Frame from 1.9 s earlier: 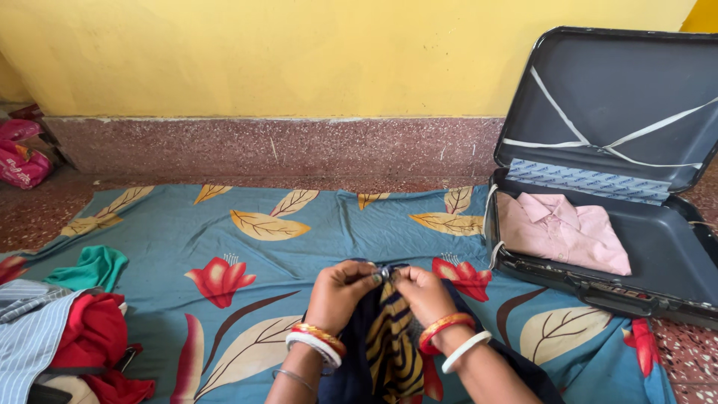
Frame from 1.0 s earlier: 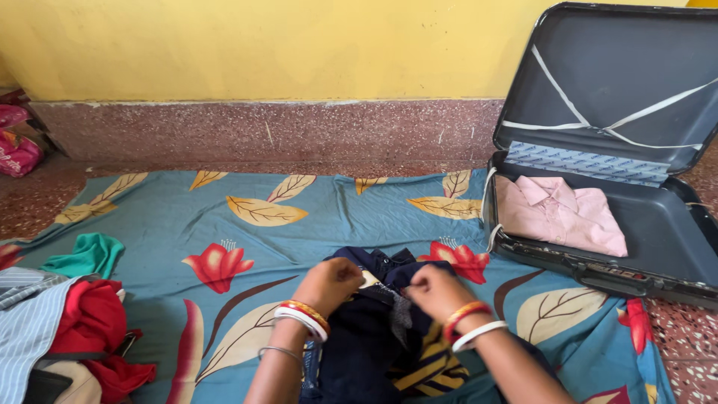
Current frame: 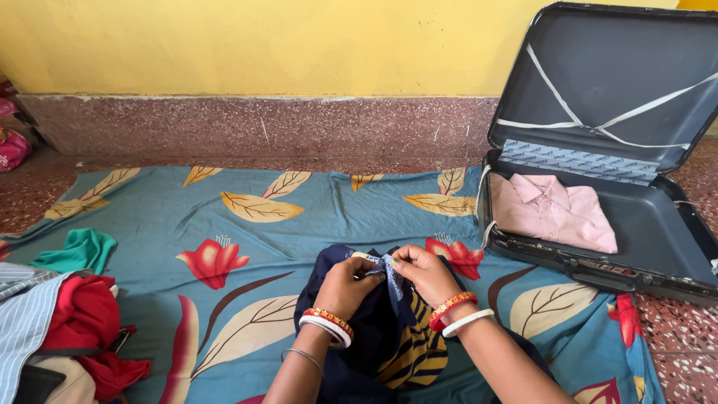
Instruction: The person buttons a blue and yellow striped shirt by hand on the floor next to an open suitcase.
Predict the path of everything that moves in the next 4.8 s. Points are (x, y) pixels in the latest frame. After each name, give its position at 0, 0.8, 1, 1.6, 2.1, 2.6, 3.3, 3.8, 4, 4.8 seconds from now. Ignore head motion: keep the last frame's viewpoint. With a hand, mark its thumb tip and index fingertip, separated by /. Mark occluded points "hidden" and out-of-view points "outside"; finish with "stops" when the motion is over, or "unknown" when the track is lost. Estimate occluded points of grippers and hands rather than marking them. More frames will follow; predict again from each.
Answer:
navy and yellow striped shirt: (381, 331) (386, 331) (382, 329) (371, 309) (379, 334) (388, 333) (384, 342) (383, 350) (375, 332) (373, 261)
left hand: (381, 277)/(375, 268) (375, 275)/(379, 266) (374, 278)/(378, 268) (297, 222)/(298, 209) (367, 270)/(362, 245) (375, 278)/(374, 263) (382, 270)/(374, 269) (373, 259)/(379, 257) (330, 227)/(336, 221) (299, 183)/(305, 180)
right hand: (392, 261)/(390, 264) (394, 265)/(391, 271) (392, 262)/(393, 273) (459, 212)/(456, 214) (422, 238)/(416, 243) (407, 264)/(413, 261) (394, 261)/(390, 267) (395, 261)/(392, 265) (420, 265)/(417, 265) (467, 169)/(461, 171)

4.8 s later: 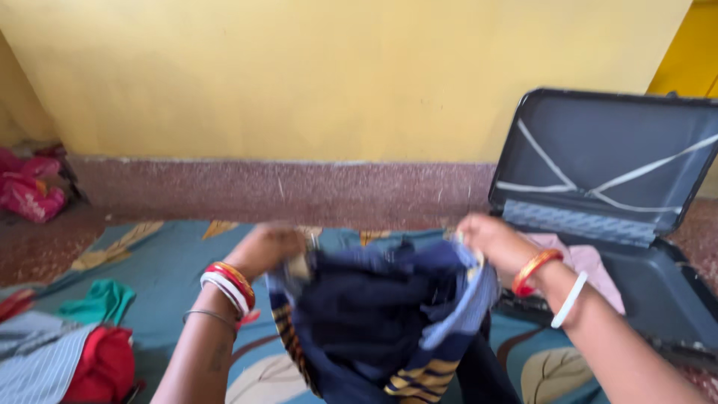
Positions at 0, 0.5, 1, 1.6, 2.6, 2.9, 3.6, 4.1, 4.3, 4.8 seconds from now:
navy and yellow striped shirt: (376, 325) outside outside (397, 392) (410, 367) (394, 355) (395, 402) (397, 403) (397, 394) (375, 255)
left hand: (309, 249)/(315, 246) (388, 350)/(386, 353) (389, 381)/(383, 362) (395, 331)/(390, 324) (381, 298)/(385, 293) (288, 277)/(290, 267) (328, 359)/(315, 344) (322, 384)/(294, 382) (313, 359)/(304, 358) (275, 174)/(278, 169)
right hand: (461, 238)/(456, 240) (403, 375)/(407, 368) (401, 368)/(398, 362) (404, 327)/(405, 323) (452, 290)/(453, 287) (536, 263)/(534, 261) (444, 362)/(448, 342) (462, 396)/(486, 356) (466, 378)/(474, 361) (514, 164)/(523, 158)

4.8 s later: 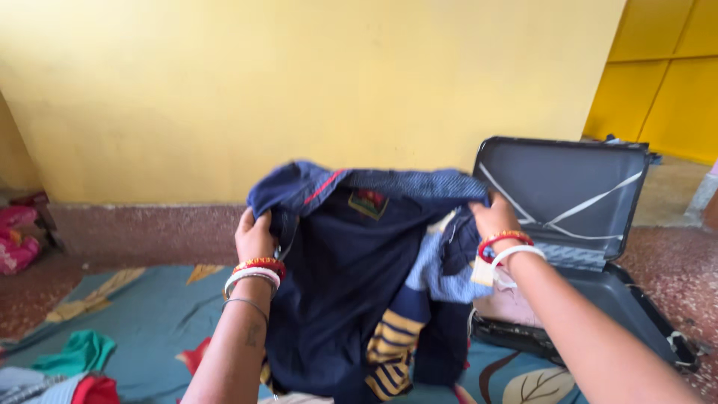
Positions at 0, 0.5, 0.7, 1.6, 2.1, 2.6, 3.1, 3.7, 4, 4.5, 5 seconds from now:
navy and yellow striped shirt: (359, 281) (359, 273) (357, 275) (335, 330) (333, 372) (324, 377) (324, 380) (318, 380) (320, 375) (316, 374) (312, 375)
left hand: (268, 210)/(269, 205) (257, 195)/(258, 189) (246, 173)/(247, 163) (232, 253)/(236, 249) (286, 308)/(278, 301) outside outside outside outside outside outside
right hand: (472, 198)/(479, 193) (495, 182)/(495, 191) (506, 154)/(496, 163) (423, 226)/(430, 243) (371, 286)/(375, 268) outside/(413, 364) (423, 386)/(424, 389) outside outside outside/(373, 397) outside/(413, 396)

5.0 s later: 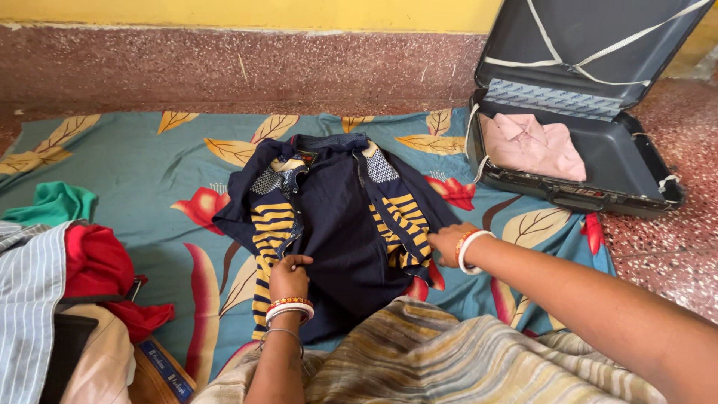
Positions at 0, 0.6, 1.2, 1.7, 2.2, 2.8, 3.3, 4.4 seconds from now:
left hand: (298, 268)/(310, 261) (321, 261)/(331, 251) (316, 256)/(323, 246) (316, 253)/(323, 244) (313, 258)/(320, 250) (295, 269)/(296, 265) (291, 275)/(289, 273) (268, 267)/(261, 271)
right hand: (442, 263)/(433, 245) (489, 350)/(499, 335) (521, 263)/(518, 261) (490, 311)/(486, 312) (494, 280)/(505, 285) (419, 255)/(430, 244) (452, 214)/(457, 203) (432, 213)/(432, 214)

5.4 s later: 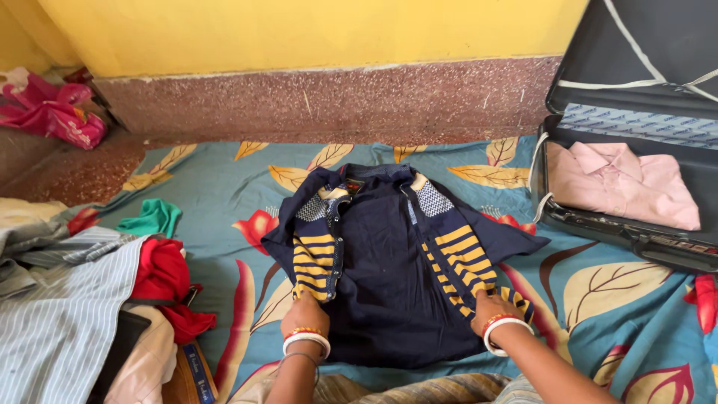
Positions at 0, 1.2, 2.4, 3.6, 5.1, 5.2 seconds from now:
navy and yellow striped shirt: (379, 267) (389, 257) (386, 264) (385, 265) stops
left hand: (314, 306)/(309, 301) (355, 299)/(343, 294) (359, 315)/(356, 309) (394, 327)/(390, 319) (398, 317)/(397, 316) (399, 317)/(397, 316)
right hand: (477, 320)/(484, 300) (486, 317)/(486, 298) (485, 287)/(485, 281) (436, 342)/(425, 340) (433, 308)/(434, 302) (430, 309)/(431, 303)

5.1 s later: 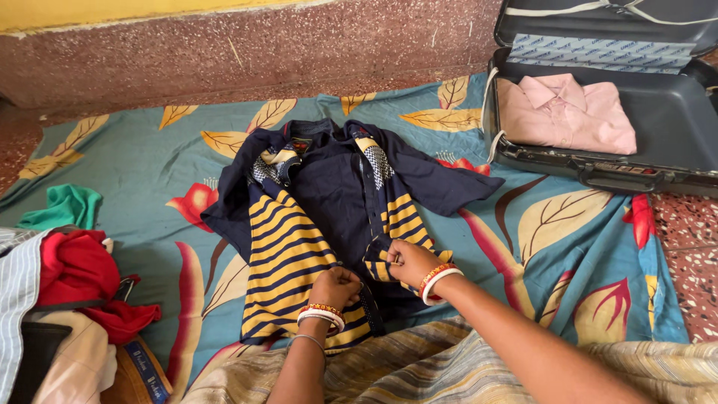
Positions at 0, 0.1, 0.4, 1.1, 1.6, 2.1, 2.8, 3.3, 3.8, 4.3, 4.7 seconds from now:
left hand: (359, 283)/(358, 282) (360, 283)/(358, 282) (358, 281)/(356, 279) (354, 284)/(355, 282) (360, 278)/(360, 276) (351, 262)/(353, 260) (366, 270)/(364, 269) (364, 270)/(362, 268) (362, 262)/(364, 265) (359, 267)/(349, 260) (357, 258)/(344, 239)
right hand: (394, 268)/(394, 262) (390, 269)/(391, 263) (379, 296)/(380, 295) (371, 282)/(367, 277) (370, 272)/(370, 258) (381, 255)/(382, 240) (373, 267)/(372, 250) (374, 265)/(374, 252) (372, 269)/(372, 252) (372, 267)/(380, 253) (375, 255)/(374, 242)

